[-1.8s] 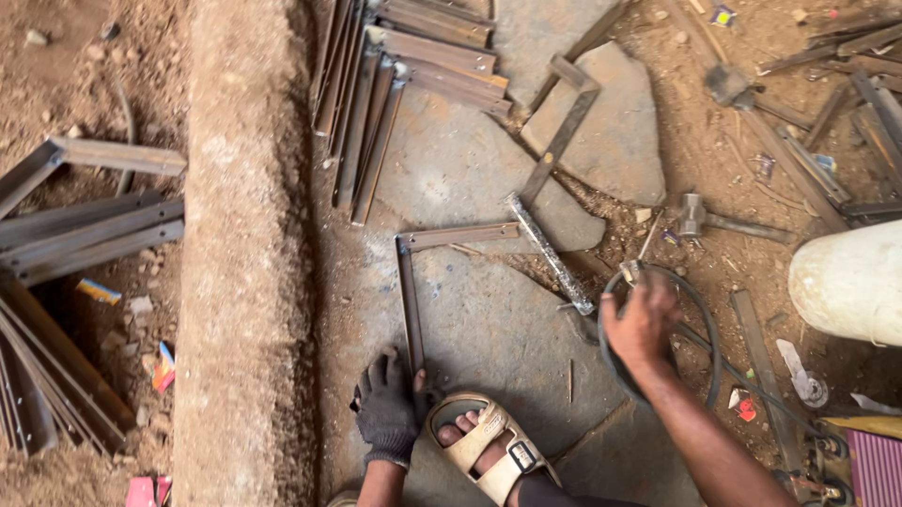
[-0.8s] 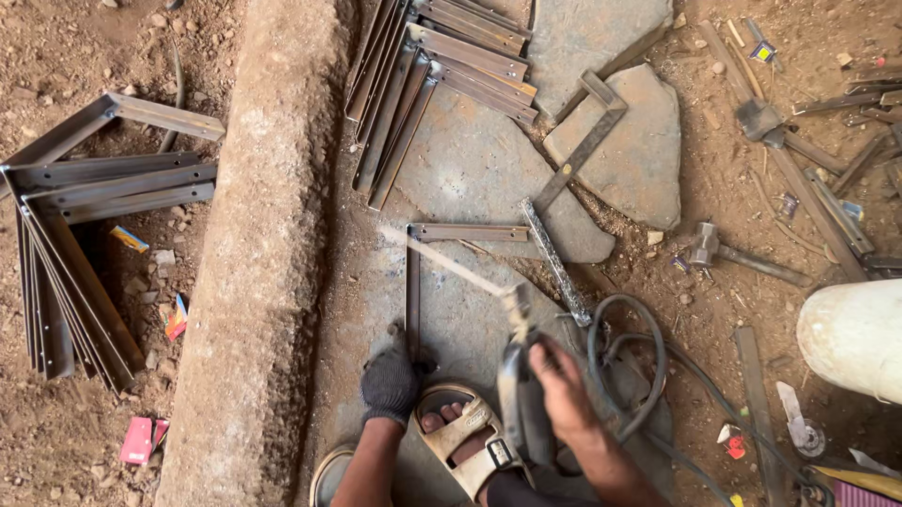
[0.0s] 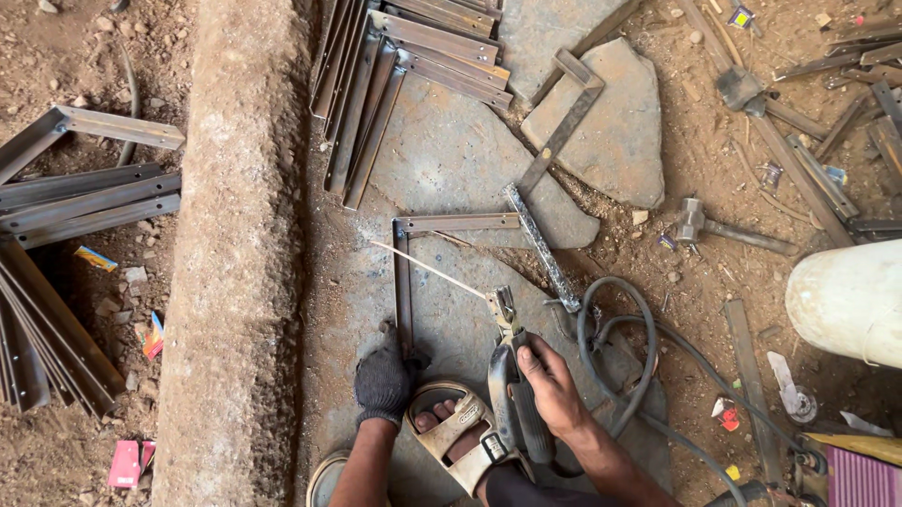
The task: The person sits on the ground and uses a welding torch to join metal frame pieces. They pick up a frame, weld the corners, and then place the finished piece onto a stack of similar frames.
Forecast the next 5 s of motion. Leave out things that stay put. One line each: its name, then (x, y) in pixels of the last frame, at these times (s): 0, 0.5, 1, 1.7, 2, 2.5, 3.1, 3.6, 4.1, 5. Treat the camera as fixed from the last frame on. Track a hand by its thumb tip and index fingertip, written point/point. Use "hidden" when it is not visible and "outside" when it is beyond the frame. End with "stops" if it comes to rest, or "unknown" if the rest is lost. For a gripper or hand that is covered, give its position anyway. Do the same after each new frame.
welding electrode holder: (517, 369) (514, 372) (510, 372) (506, 358) (496, 344) (495, 347) (491, 347) (489, 346) (489, 346) (484, 354)
right hand: (522, 350)/(506, 350) (520, 354)/(503, 352) (514, 355)/(499, 353) (513, 340)/(497, 340) (502, 322)/(489, 324) (502, 326)/(485, 326) (501, 327)/(485, 329) (500, 326)/(483, 327) (498, 327)/(481, 330) (490, 337)/(476, 340)

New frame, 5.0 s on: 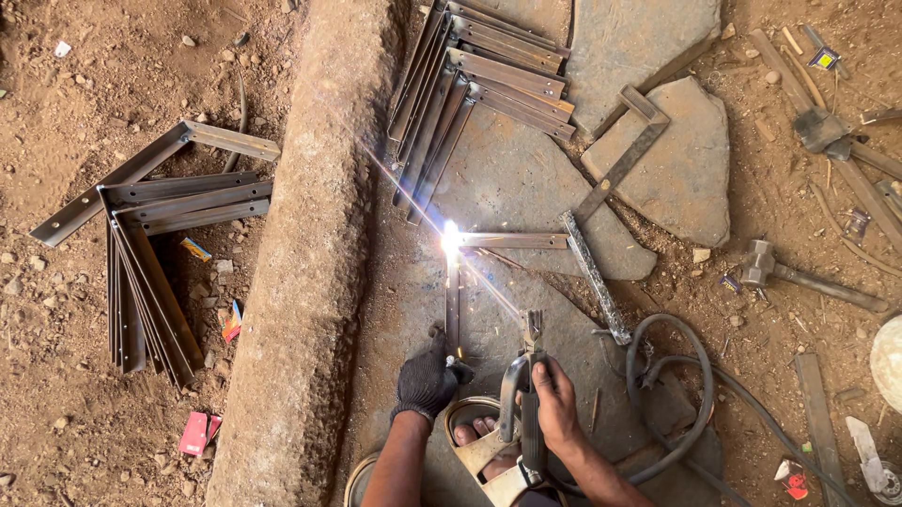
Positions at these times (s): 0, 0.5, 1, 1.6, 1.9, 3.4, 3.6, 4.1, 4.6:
welding electrode holder: (531, 380) (529, 383) (555, 359) (548, 371) stops
left hand: (460, 366)/(439, 327) (462, 368)/(437, 325) (464, 368)/(445, 330) (464, 373)/(443, 328) (475, 378)/(450, 334) (472, 368)/(453, 328) (463, 361)/(455, 336) (465, 364)/(455, 337) (469, 363)/(457, 328)
right hand: (539, 365)/(525, 365) (534, 368)/(520, 369) (555, 367)/(556, 347) (544, 378)/(551, 348) (545, 374)/(552, 346) (532, 384)/(544, 353) stops

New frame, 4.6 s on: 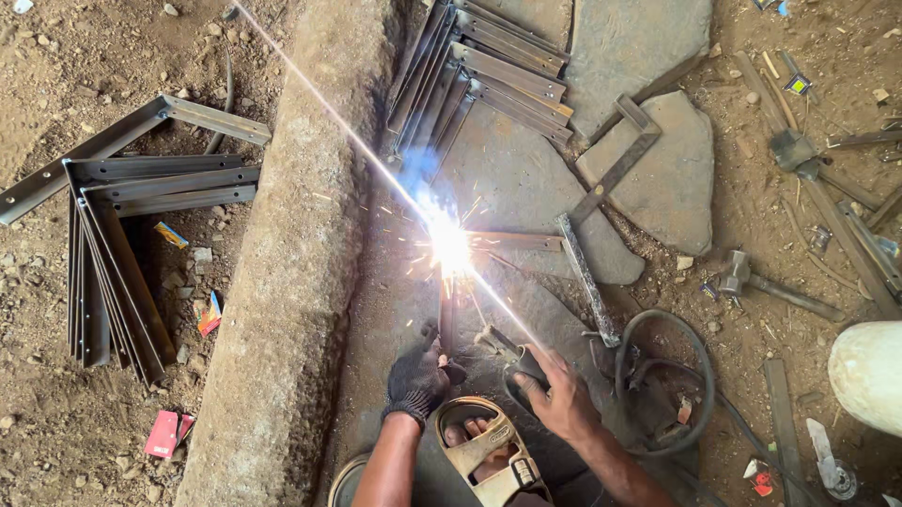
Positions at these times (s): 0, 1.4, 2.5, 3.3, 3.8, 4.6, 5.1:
welding electrode holder: (527, 366) (560, 356) (647, 363) (624, 355) (617, 348) (624, 350) (625, 347)
L-shaped steel angle frame: (448, 245) (450, 238) (558, 229) stops
left hand: (450, 358)/(437, 322) (446, 349)/(422, 321) (492, 333)/(505, 323) (504, 322)/(519, 317) (507, 321)/(521, 321) stops
right hand: (518, 376)/(530, 345) (559, 371)/(570, 343) (644, 382)/(655, 347) (619, 363)/(624, 349) (614, 355)/(617, 342) (622, 357)/(618, 347) (623, 356)/(620, 344)

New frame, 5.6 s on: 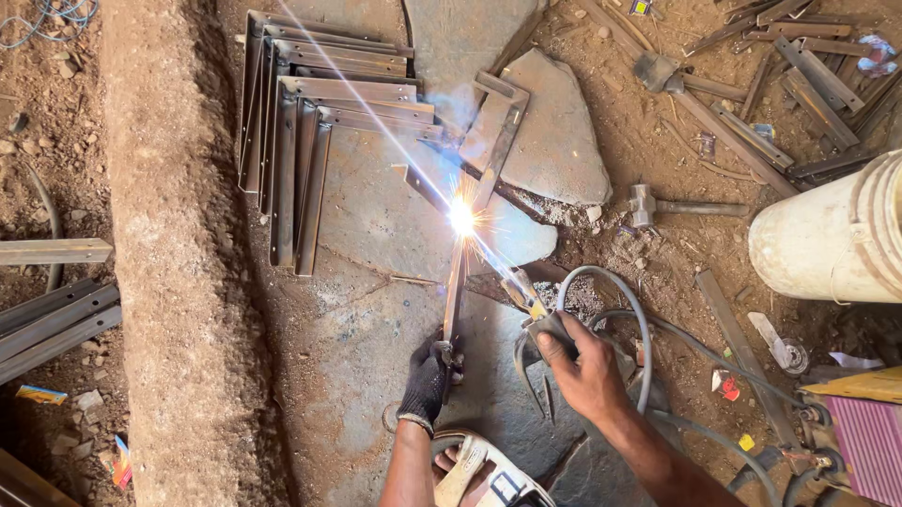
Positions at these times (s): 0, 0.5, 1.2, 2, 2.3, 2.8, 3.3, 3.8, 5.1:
welding electrode holder: (547, 330) (547, 330) (550, 334) (549, 332) (548, 331) (548, 330) (550, 332) (548, 333) (616, 299)
L-shaped steel angle frame: (462, 230) (462, 233) (463, 239) (464, 238) (465, 239) (464, 238) (466, 234) (464, 243) (272, 61)
left hand: (442, 339)/(456, 334) (442, 340)/(456, 336) (451, 345)/(458, 342) (449, 346)/(456, 351) (446, 341)/(455, 329) (448, 344)/(457, 346) (444, 345)/(456, 347) (450, 344)/(453, 333) (300, 192)/(286, 180)
right hand: (543, 336)/(542, 327) (542, 336)/(546, 320) (542, 338)/(546, 322) (542, 339)/(543, 322) (543, 339)/(548, 317) (544, 338)/(548, 315) (546, 340)/(546, 328) (541, 341)/(546, 318) (614, 316)/(636, 293)

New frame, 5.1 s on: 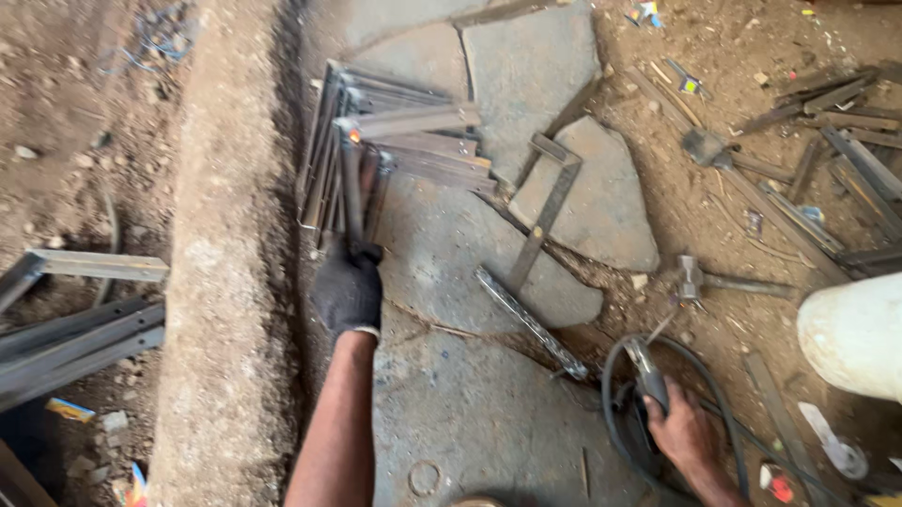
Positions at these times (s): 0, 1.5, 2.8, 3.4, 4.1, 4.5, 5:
welding electrode holder: (653, 383) (651, 454) stops
L-shaped steel angle frame: (351, 132) (358, 172) stops
spattered silvery metal bar: (530, 321) (526, 351) (525, 359) stops
short welding rod stub: (452, 331) (452, 331) (460, 358) (486, 342) (493, 336) (495, 340) (482, 350)
left hand: (364, 252)/(351, 239) (391, 474)/(363, 451) stops
right hand: (650, 402)/(673, 379) (553, 396)/(574, 361) (487, 368)/(492, 364) (495, 359)/(508, 355) (498, 350)/(509, 357) (496, 350)/(507, 357) (516, 364)/(535, 354)

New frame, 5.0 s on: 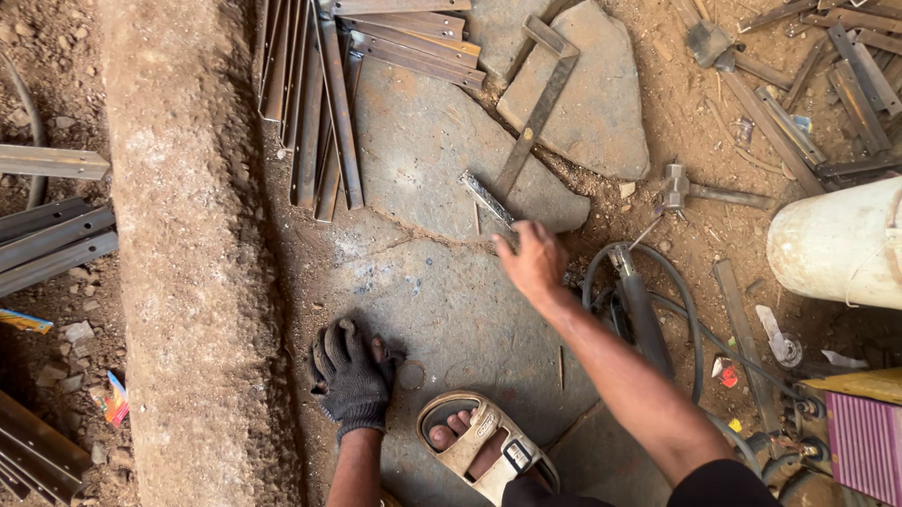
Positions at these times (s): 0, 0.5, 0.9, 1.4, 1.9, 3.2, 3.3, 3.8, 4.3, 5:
welding electrode holder: (636, 303) (636, 303) (636, 303) (636, 303) (636, 303) (609, 296) (608, 295) (612, 299) (615, 302) (545, 316)
L-shaped steel angle frame: hidden hidden hidden hidden outside (329, 268) (330, 265) (345, 256) stops
spattered silvery metal bar: (507, 223) (510, 227) (507, 230) (496, 239) stops
left hand: (378, 343)/(346, 323) (380, 340)/(352, 320) (382, 336)/(356, 314) (175, 374)/(155, 381) (27, 391)/outside (352, 349)/(333, 335) (352, 345)/(333, 331) (367, 339)/(348, 337) (365, 365)/(337, 352) (365, 368)/(344, 348)
right hand: (496, 239)/(514, 230) (527, 264)/(543, 247) (531, 270)/(542, 251) (562, 256)/(578, 250) (597, 264)/(623, 240) (588, 293)/(615, 270) (589, 294)/(615, 271) (598, 305)/(628, 282) (606, 334)/(637, 319) (543, 349)/(532, 329)

